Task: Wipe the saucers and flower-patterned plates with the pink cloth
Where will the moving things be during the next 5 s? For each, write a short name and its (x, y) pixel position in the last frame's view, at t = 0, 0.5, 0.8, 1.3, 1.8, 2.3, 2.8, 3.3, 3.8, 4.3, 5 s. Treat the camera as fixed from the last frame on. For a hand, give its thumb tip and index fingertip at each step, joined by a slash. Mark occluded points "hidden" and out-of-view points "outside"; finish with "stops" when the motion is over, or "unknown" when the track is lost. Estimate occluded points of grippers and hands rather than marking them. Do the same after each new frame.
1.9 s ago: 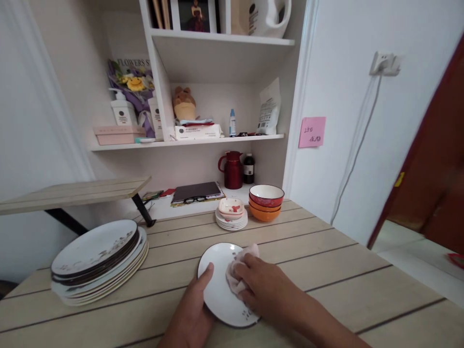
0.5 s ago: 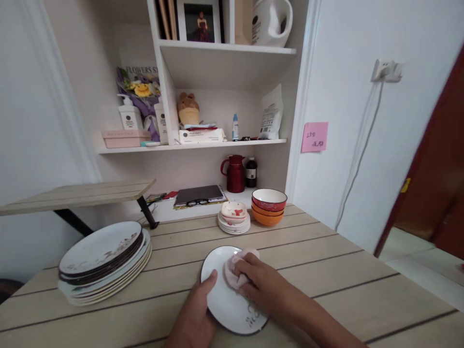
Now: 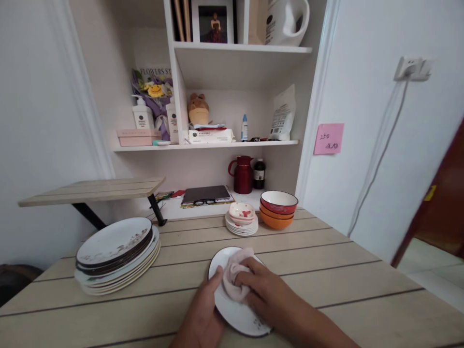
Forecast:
pink cloth: (235, 274) (227, 293) (232, 263) (233, 290) (225, 256) (249, 284) (247, 284) (224, 298) (226, 257) (243, 295) (226, 263)
left hand: (227, 266)/(237, 266) (223, 261)/(242, 264) (222, 260)/(238, 261) (217, 260)/(241, 264) (215, 260)/(237, 259) (216, 259)/(242, 262) (217, 262)/(239, 262) (219, 263)/(240, 266) (219, 266)/(234, 260) (214, 266)/(237, 264) (216, 264)/(239, 271)
right hand: (251, 296)/(235, 289) (243, 313)/(227, 309) (244, 281)/(227, 272) (248, 308)/(235, 300) (236, 262)/(228, 255) (257, 287)/(250, 288) (257, 289)/(248, 287) (233, 309)/(227, 307) (233, 262)/(226, 255) (256, 310)/(245, 304) (232, 272)/(227, 267)

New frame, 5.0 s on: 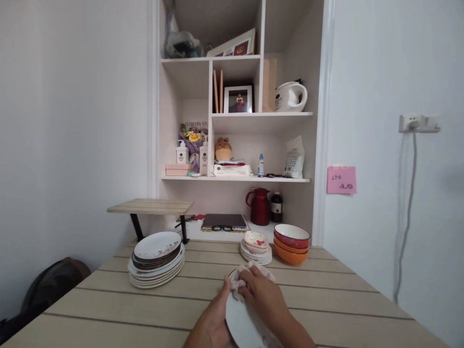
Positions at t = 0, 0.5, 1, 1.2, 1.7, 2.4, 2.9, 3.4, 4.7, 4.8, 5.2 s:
pink cloth: (241, 280) (233, 311) (249, 291) (249, 300) (239, 295) (237, 299) (247, 269) (238, 292) (250, 332) (258, 327) (265, 292)
left hand: (232, 277)/(252, 289) (233, 279)/(251, 285) (232, 279)/(249, 284) (232, 279)/(250, 284) (235, 280)/(249, 285) (229, 275)/(253, 284) (240, 284)/(247, 280) (230, 276)/(251, 280) (235, 280)/(251, 287) (235, 280)/(249, 284) (236, 281)/(247, 283)
right hand: (246, 289)/(241, 285) (244, 327)/(236, 322) (258, 300)/(252, 291) (262, 319)/(254, 305) (244, 299)/(238, 291) (241, 305)/(238, 291) (249, 276)/(251, 272) (237, 305)/(233, 297) outside/(249, 343) (270, 347)/(262, 338) (270, 297)/(265, 292)

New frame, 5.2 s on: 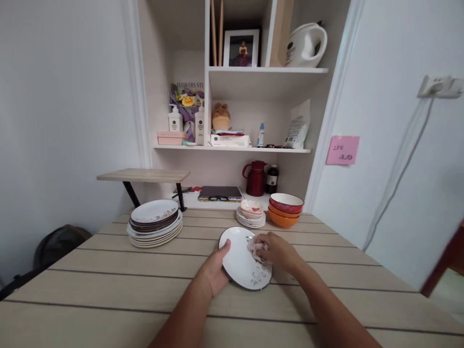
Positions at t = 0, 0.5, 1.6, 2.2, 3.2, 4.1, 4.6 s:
white flower-patterned plate: (245, 258) (249, 266) (250, 267) (250, 267) (248, 265) (243, 257) (245, 258)
pink cloth: (257, 248) (235, 230) (231, 232) (231, 232) (238, 232) (254, 274) (230, 252)
left hand: (232, 240)/(242, 241) (235, 238)/(246, 242) (240, 245)/(241, 240) (240, 245)/(241, 240) (240, 245)/(241, 240) (227, 239)/(235, 238) (217, 234)/(244, 238)
right hand: (261, 252)/(257, 248) (237, 243)/(231, 237) (238, 252)/(225, 242) (237, 252)/(225, 243) (242, 245)/(236, 238) (263, 277)/(257, 273) (234, 259)/(226, 254)

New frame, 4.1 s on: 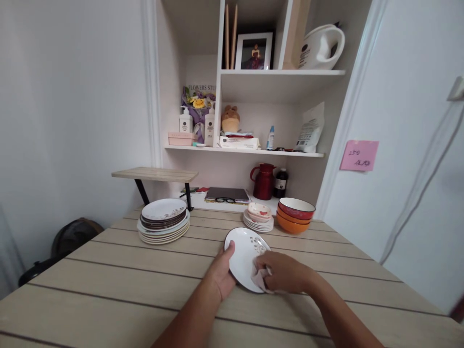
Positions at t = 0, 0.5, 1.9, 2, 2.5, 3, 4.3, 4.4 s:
pink cloth: (261, 278) (237, 254) (259, 265) (258, 274) (258, 238) (239, 270) (239, 244) (242, 238)
left hand: (234, 240)/(242, 241) (224, 235)/(251, 241) (230, 236)/(249, 241) (229, 236)/(250, 241) (228, 236)/(251, 241) (226, 235)/(253, 243) (229, 235)/(251, 240) (230, 235)/(251, 240)
right hand: (270, 282)/(264, 277) (241, 261)/(232, 255) (269, 271)/(263, 266) (266, 280)/(260, 276) (262, 247)/(255, 245) (246, 277)/(238, 270) (243, 251)/(240, 243) (246, 245)/(243, 238)

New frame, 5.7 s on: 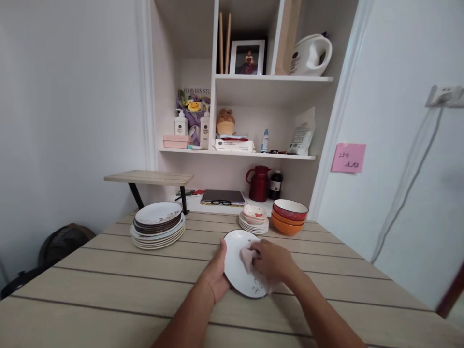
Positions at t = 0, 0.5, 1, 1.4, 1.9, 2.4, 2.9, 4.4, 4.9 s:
white flower-patterned plate: (247, 264) (247, 262) (246, 263) (248, 262) (246, 265) (245, 263) (246, 263) (235, 252) (238, 251)
pink cloth: (249, 258) (233, 256) (253, 271) (229, 254) (248, 262) (235, 256) (261, 243) (228, 246) (225, 246)
left hand: (225, 239)/(245, 244) (221, 238)/(245, 242) (233, 244)/(240, 242) (219, 237)/(245, 242) (233, 244)/(241, 242) (239, 247)/(241, 243) (235, 248)/(238, 244) (227, 242)/(225, 237) (212, 243)/(214, 222)
right hand: (258, 260)/(251, 255) (234, 261)/(230, 256) (263, 272)/(257, 269) (232, 263)/(227, 253) (258, 268)/(255, 266) (239, 270)/(232, 248) (264, 236)/(260, 227) (251, 238)/(237, 240) (256, 238)/(241, 236)

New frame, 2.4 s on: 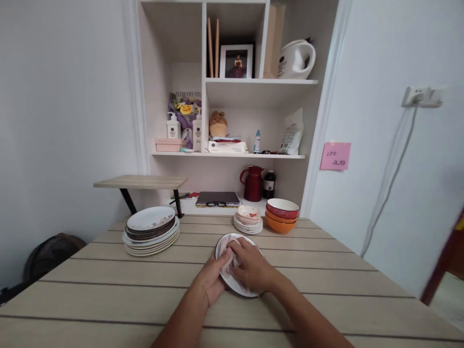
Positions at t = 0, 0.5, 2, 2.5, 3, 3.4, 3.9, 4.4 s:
white flower-patterned plate: (240, 265) (241, 265) (230, 254) (233, 252) (234, 252) (226, 267) (234, 250) (226, 261)
pink cloth: (230, 258) (255, 244) (223, 248) (220, 248) (236, 247) (232, 240) (223, 239) (235, 245)
left hand: (233, 249)/(236, 244) (230, 250)/(233, 246) (221, 245)/(220, 239) (207, 246)/(208, 225) (243, 266)/(242, 244) (240, 260)/(240, 233) (232, 254)/(232, 238) (241, 260)/(239, 233)
right hand: (234, 272)/(226, 250) (257, 237)/(254, 228) (245, 239)/(232, 242) (250, 238)/(236, 238) (251, 237)/(235, 238) (242, 241)/(228, 246) (251, 237)/(236, 236) (244, 238)/(228, 242)

